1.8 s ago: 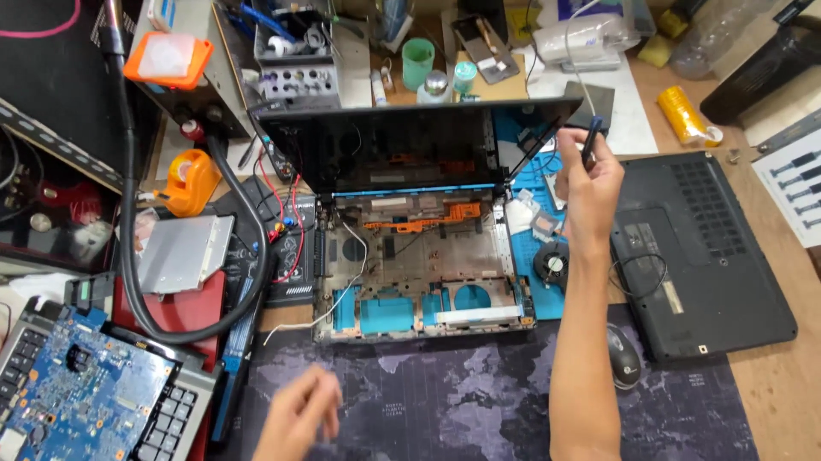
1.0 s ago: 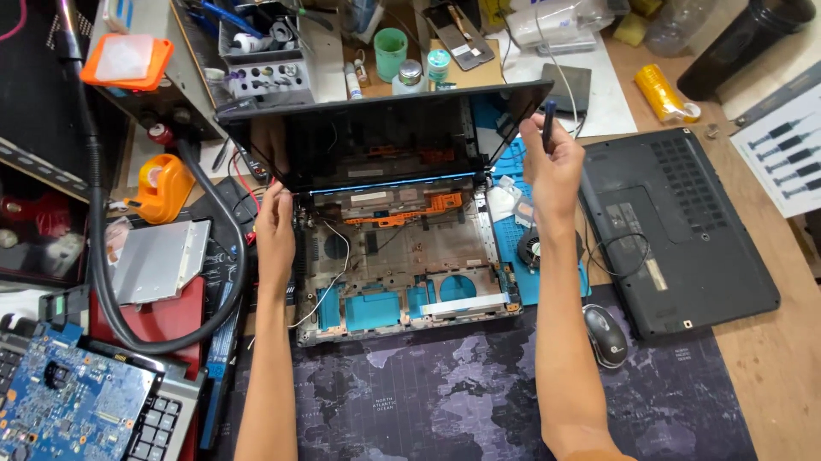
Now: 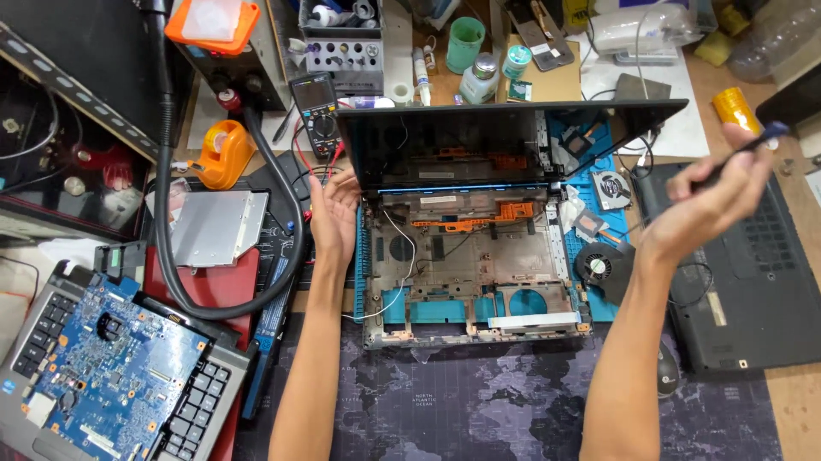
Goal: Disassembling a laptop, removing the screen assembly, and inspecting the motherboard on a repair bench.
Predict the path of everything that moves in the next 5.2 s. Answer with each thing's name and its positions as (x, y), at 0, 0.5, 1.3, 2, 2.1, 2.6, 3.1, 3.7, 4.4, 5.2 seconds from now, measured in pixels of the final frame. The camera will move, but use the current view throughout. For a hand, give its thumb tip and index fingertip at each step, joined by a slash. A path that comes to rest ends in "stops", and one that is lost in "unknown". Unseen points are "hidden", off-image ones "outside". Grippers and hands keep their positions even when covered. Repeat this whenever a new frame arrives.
blue-capped precision screwdriver: (731, 160) (422, 198) (374, 185) (357, 188) (354, 184) (366, 177) (364, 181) (361, 183) (362, 182) (367, 179)
left hand: (311, 180)/(356, 171) (327, 182)/(363, 169) (331, 182)/(352, 178) (345, 188)/(352, 192) (345, 189)/(351, 192) (350, 190)/(360, 167) (349, 192)/(357, 171) (349, 191)/(358, 169) (344, 185)/(345, 162) (346, 191)/(354, 167)
right hand: (742, 156)/(723, 135) (419, 204)/(419, 183) (378, 188)/(384, 169) (352, 191)/(355, 182) (355, 190)/(354, 179) (367, 185)/(368, 175) (365, 188)/(367, 182) (368, 188)/(371, 182) (369, 185)/(369, 176) (372, 183)/(381, 172)

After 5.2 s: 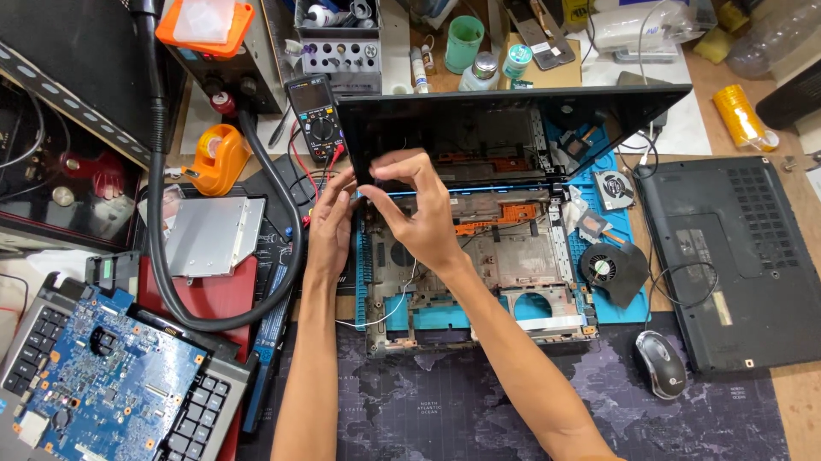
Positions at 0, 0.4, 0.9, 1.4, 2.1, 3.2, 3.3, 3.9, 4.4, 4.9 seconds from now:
blue-capped precision screwdriver: (368, 181) (364, 182) (366, 184) (364, 179) (366, 178) (368, 178) (381, 170) (420, 155) (450, 147) (655, 126)
left hand: (345, 192)/(352, 168) (344, 192)/(342, 176) (341, 192)/(353, 193) (342, 190)/(361, 185) (341, 192)/(361, 185) (344, 192)/(363, 185) (345, 192)/(365, 185) (363, 204)/(368, 193) (359, 201)/(361, 199) (354, 196)/(357, 195)
right hand: (373, 185)/(382, 173) (373, 187)/(376, 175) (370, 188)/(377, 174) (369, 187)/(374, 169) (373, 186)/(374, 164) (372, 185)/(376, 160) (381, 180)/(387, 151) (434, 147)/(468, 117) (453, 144)/(488, 111) (628, 104)/(638, 90)

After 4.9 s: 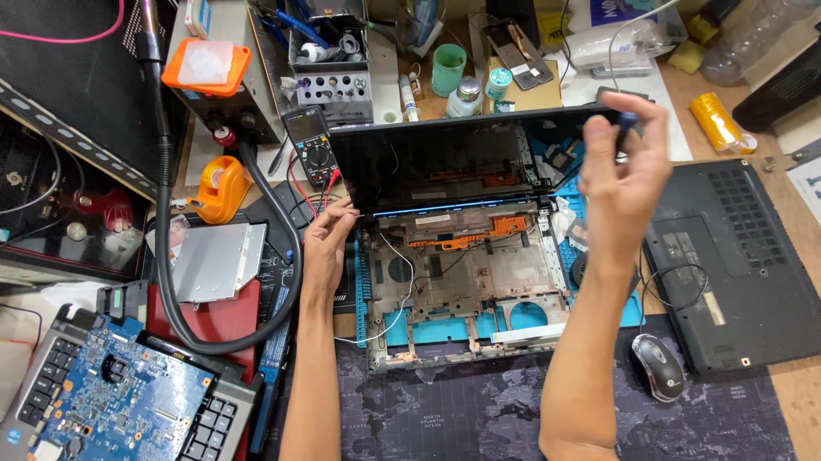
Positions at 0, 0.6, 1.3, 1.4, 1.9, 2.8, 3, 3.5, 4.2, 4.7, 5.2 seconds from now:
black Acer laptop screen assembly: (475, 159) (469, 159) (477, 135) (482, 137) (472, 279) (467, 298) stops
blue-capped precision screwdriver: (620, 138) (644, 152) (724, 151) (765, 156) (649, 250) (617, 245) (644, 238) (685, 233) (712, 233) (595, 228) (421, 136)
left hand: (351, 217)/(354, 216) (352, 213)/(344, 213) (329, 192)/(314, 195) (320, 199)/(303, 207) (353, 339)/(344, 338) (359, 318)/(361, 323) (406, 277)/(397, 288) (467, 183)/(472, 184) (422, 178)/(447, 165) (357, 210)/(368, 200) (358, 210)/(371, 200)
right hand: (593, 120)/(601, 107) (606, 131)/(625, 123) (673, 120)/(693, 127) (701, 122)/(735, 131) (609, 248)/(611, 228) (591, 229)/(583, 232) (648, 198)/(612, 196) (690, 217)/(677, 191) (719, 221)/(719, 214) (587, 236)/(595, 219) (420, 144)/(415, 127)

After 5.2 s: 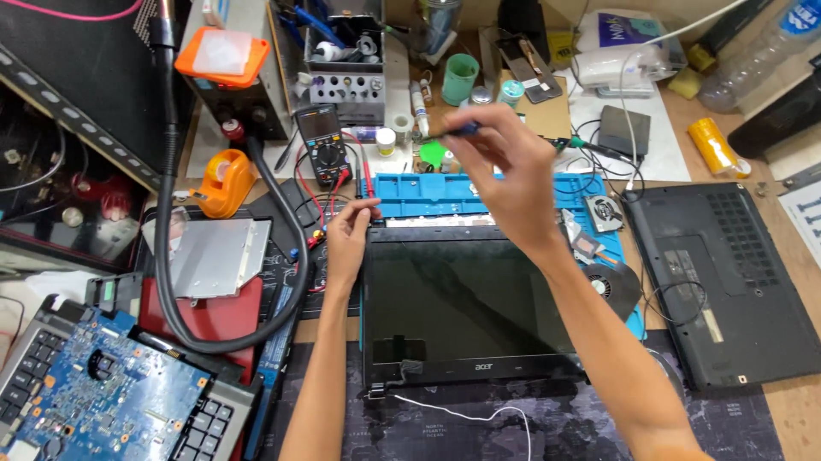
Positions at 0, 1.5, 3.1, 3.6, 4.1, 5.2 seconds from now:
left hand: (366, 209)/(380, 200) (368, 207)/(382, 197) (374, 208)/(387, 198) (375, 208)/(387, 199) (374, 220)/(386, 207) (379, 299)/(355, 266)
right hand: (447, 140)/(445, 123) (428, 203)/(426, 200) unknown

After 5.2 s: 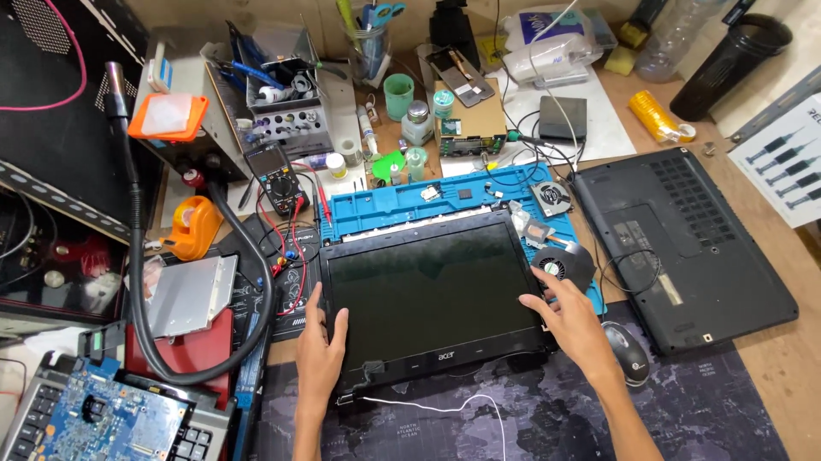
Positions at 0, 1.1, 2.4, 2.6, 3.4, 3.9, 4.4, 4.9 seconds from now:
black Acer laptop screen assembly: (434, 298) (428, 303) (706, 248) (748, 240) (720, 239) (705, 241) (689, 241) (689, 241)
laptop bottom chassis: (418, 223) (427, 378) (630, 317) (648, 303) (618, 275) (613, 277) (622, 258) (622, 258)
left hand: (342, 312)/(319, 284) (330, 310)/(319, 286) (583, 264)/(584, 256) (617, 280)/(635, 257) (585, 281)/(609, 266) (586, 272)/(597, 264) (581, 271)/(593, 261) (523, 270)/(531, 261)
right hand: (525, 297)/(532, 268) (506, 308)/(512, 290) (797, 344)/(791, 324) outside (753, 303)/(750, 301) (750, 317)/(728, 362) (758, 310)/(765, 355) (591, 291)/(578, 283)

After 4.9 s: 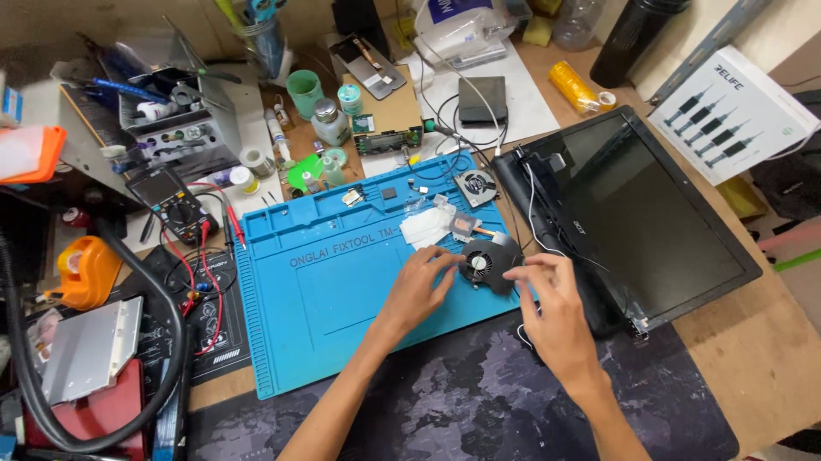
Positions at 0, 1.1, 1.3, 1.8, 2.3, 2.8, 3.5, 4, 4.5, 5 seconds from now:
blue laptop motherboard: outside outside outside outside outside outside (201, 361) (322, 299) stops
left hand: (456, 270)/(465, 259) (257, 339)/(265, 309) (181, 359)/(191, 326) (17, 453)/(16, 428) outside outside (153, 328)/(98, 307) (277, 270)/(244, 249) (262, 275)/(249, 251) (264, 275)/(248, 250)
right hand: (520, 286)/(506, 279) (252, 410)/(261, 414) outside/(179, 452) outside outside outside (287, 290)/(292, 282) (376, 237)/(376, 235) stops

